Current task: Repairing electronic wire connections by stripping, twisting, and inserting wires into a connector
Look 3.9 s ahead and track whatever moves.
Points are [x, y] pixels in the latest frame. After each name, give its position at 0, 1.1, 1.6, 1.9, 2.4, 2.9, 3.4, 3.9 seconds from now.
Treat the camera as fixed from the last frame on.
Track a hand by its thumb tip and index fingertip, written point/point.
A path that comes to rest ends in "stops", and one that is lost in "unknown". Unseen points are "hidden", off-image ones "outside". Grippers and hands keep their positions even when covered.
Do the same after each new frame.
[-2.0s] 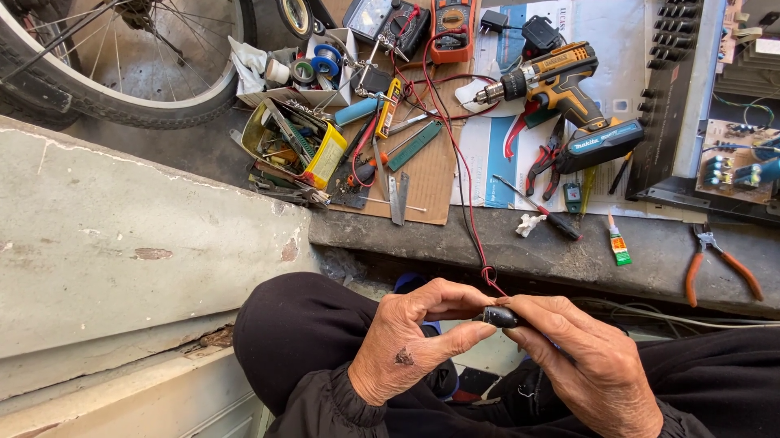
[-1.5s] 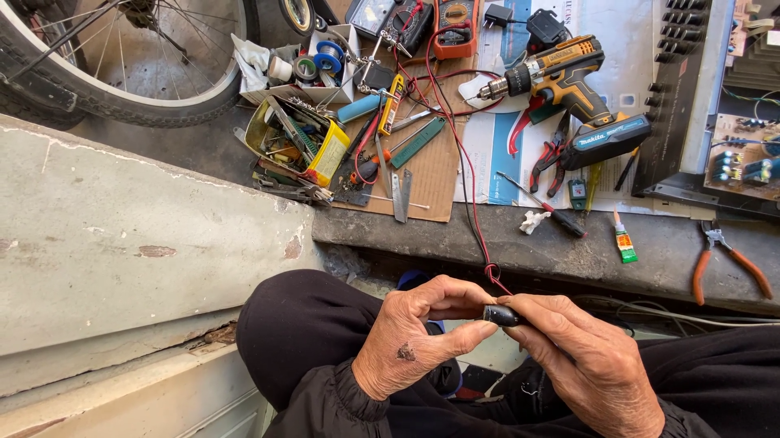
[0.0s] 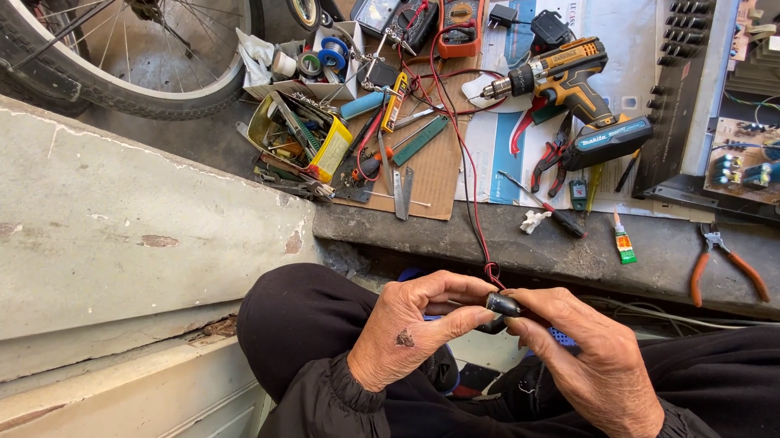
black U-shaped handle: [503, 307] [497, 311] [501, 307] [516, 349] [521, 362] [518, 364] [515, 364] [546, 322]
left hand: [485, 323]/[491, 296] [484, 333]/[482, 304] [490, 339]/[494, 281] [479, 319]/[483, 274] [493, 319]/[492, 294] [488, 323]/[489, 299] [491, 323]/[491, 303] [495, 289]/[493, 243]
right hand: [514, 337]/[507, 296] [507, 341]/[500, 302] [510, 339]/[503, 295] [538, 300]/[509, 295] [528, 304]/[505, 318] [525, 312]/[503, 320] [523, 310]/[500, 320] [584, 289]/[544, 281]

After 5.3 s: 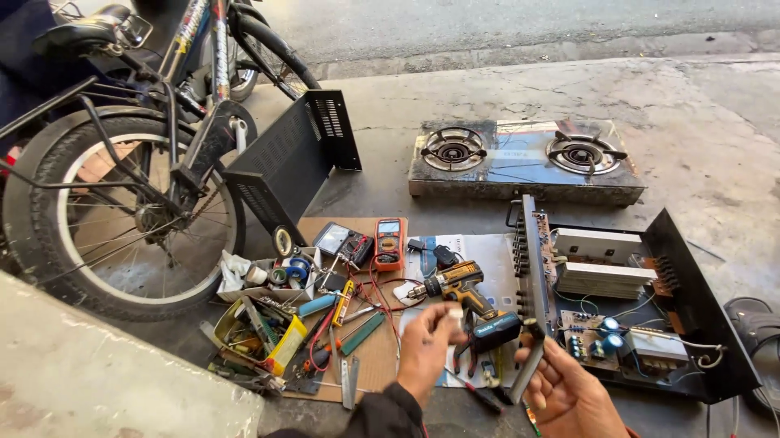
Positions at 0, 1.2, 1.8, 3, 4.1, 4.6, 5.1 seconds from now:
black U-shaped handle: [528, 367] [455, 319] [471, 326] [415, 358] [399, 392] stops
crumpled white tissue: [455, 314] [390, 304] [404, 303] [410, 307] stops
left hand: [452, 323]/[460, 309] [392, 309]/[398, 308] [408, 312]/[402, 319] [392, 376]/[392, 327] [378, 419]/[383, 379] [378, 415]/[383, 384] [378, 414]/[383, 386]
right hand: [560, 346]/[529, 340] [474, 310]/[460, 306] [479, 314]/[454, 310] [427, 379]/[423, 345] [415, 417]/[408, 378] [416, 424]/[406, 380] [416, 424]/[407, 383]

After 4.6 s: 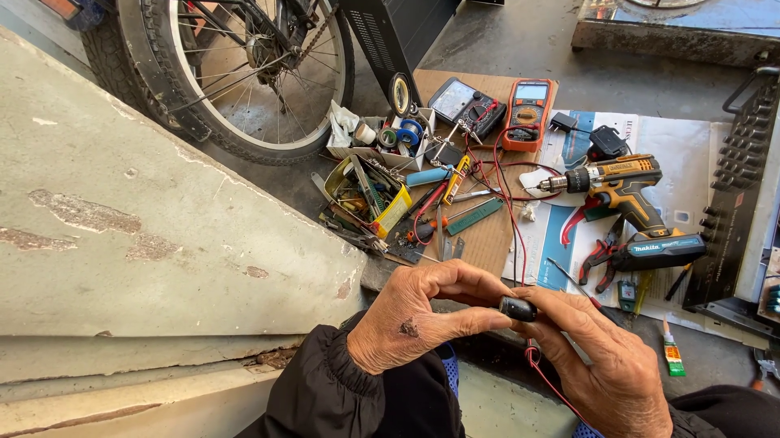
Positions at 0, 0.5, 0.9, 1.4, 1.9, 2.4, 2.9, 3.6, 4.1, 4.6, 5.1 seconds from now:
black U-shaped handle: [518, 309] [517, 309] [513, 309] [525, 297] [548, 286] [562, 294] [544, 321] [561, 354] [561, 353] [565, 334] [576, 326]
left hand: [496, 331]/[504, 297] [495, 328]/[502, 298] [501, 332]/[502, 299] [501, 329]/[499, 284] [549, 335]/[529, 284] [566, 320]/[558, 280] [540, 309]/[544, 290] [559, 326]/[566, 314] [558, 326]/[565, 313] [569, 339]/[567, 312] [578, 347]/[575, 315]
right hand: [527, 341]/[525, 294] [527, 342]/[525, 297] [522, 342]/[523, 293] [530, 327]/[547, 296] [535, 314]/[551, 299] [562, 325]/[564, 299] [588, 336]/[593, 311] [591, 342]/[587, 306] [583, 346]/[584, 308] [619, 337]/[609, 318] [608, 335]/[599, 314]

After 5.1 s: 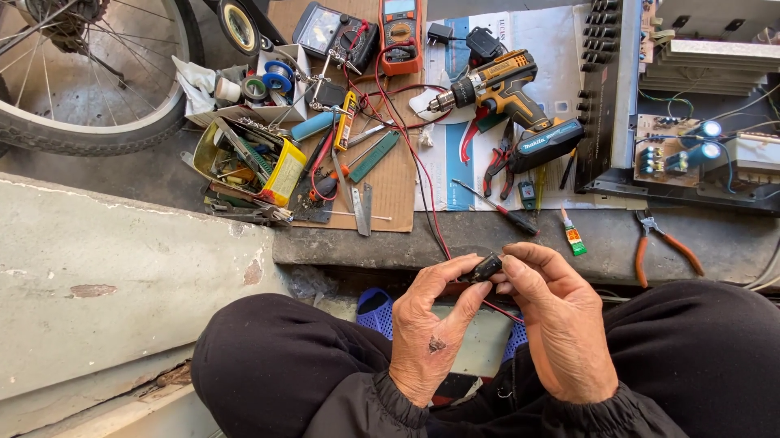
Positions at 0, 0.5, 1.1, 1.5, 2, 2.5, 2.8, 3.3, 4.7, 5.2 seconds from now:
black U-shaped handle: [484, 270] [485, 275] [477, 290] [468, 335] [474, 341] [476, 346] [477, 348] [481, 345] [480, 270] [473, 275]
left hand: [485, 294]/[478, 261] [488, 299]/[480, 265] [477, 288]/[470, 253] [471, 296]/[483, 273] [483, 308]/[496, 286] [484, 310]/[496, 289] [487, 314]/[496, 289] [486, 311]/[496, 290] [487, 295]/[467, 260] [484, 287]/[466, 260]
right hand: [516, 271]/[507, 250] [513, 277]/[516, 249] [519, 287]/[521, 253] [512, 316]/[514, 268] [507, 320]/[509, 281] [507, 321]/[506, 285] [506, 324]/[506, 289] [505, 322]/[503, 285] [478, 304]/[479, 273] [475, 305]/[480, 277]

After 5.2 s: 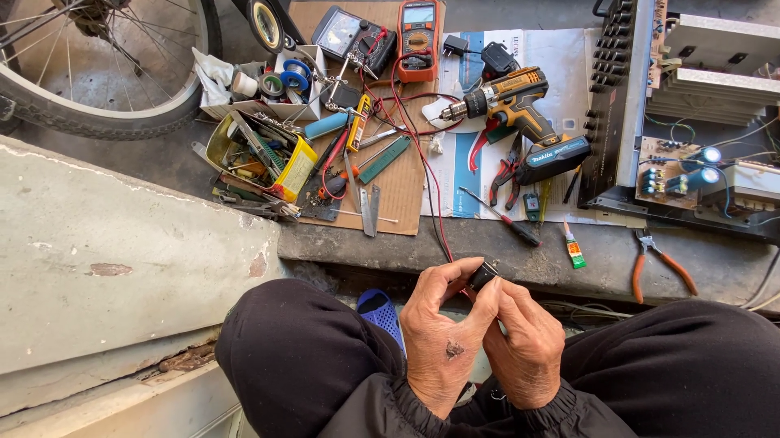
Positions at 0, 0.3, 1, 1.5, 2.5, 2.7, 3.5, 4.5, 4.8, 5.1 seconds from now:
black U-shaped handle: [481, 279] [481, 279] [479, 277] [490, 279] [491, 291] [490, 293] [484, 296] [497, 314] stops
left hand: [494, 290]/[477, 264] [492, 290]/[477, 268] [480, 298]/[473, 274] [473, 290]/[482, 280] [471, 298]/[482, 287] [470, 298]/[481, 287] [488, 319]/[490, 296] [489, 344]/[483, 304] stops
right hand: [481, 309]/[488, 282] [482, 308]/[487, 282] [482, 308]/[482, 283] [481, 312]/[497, 271] [494, 317]/[497, 279] [492, 318]/[496, 281] [493, 322]/[494, 285] [507, 338]/[495, 297] stops

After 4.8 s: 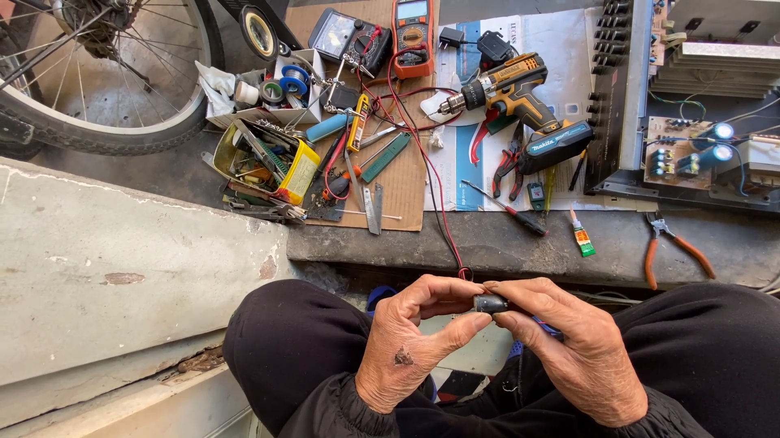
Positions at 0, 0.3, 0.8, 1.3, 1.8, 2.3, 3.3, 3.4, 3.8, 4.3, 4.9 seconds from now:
black U-shaped handle: [490, 304] [489, 302] [508, 309] [514, 310] [518, 345] [515, 349] [481, 309] [489, 294] [552, 270] [488, 235] [458, 236]
left hand: [483, 331]/[477, 297] [482, 328]/[476, 295] [464, 285]/[464, 249] [489, 285]/[492, 258] [492, 302]/[490, 276] [499, 307]/[498, 284] [452, 317]/[460, 301] [459, 322]/[456, 302] [534, 296]/[528, 267] [500, 263]/[485, 247] [468, 259]/[462, 248]
right hand: [502, 327]/[490, 287] [502, 326]/[488, 286] [520, 276]/[496, 265] [524, 276]/[501, 269] [528, 290]/[513, 289] [524, 292]/[508, 294] [502, 303]/[509, 274] [501, 301]/[521, 273] [565, 295]/[595, 273] outside outside

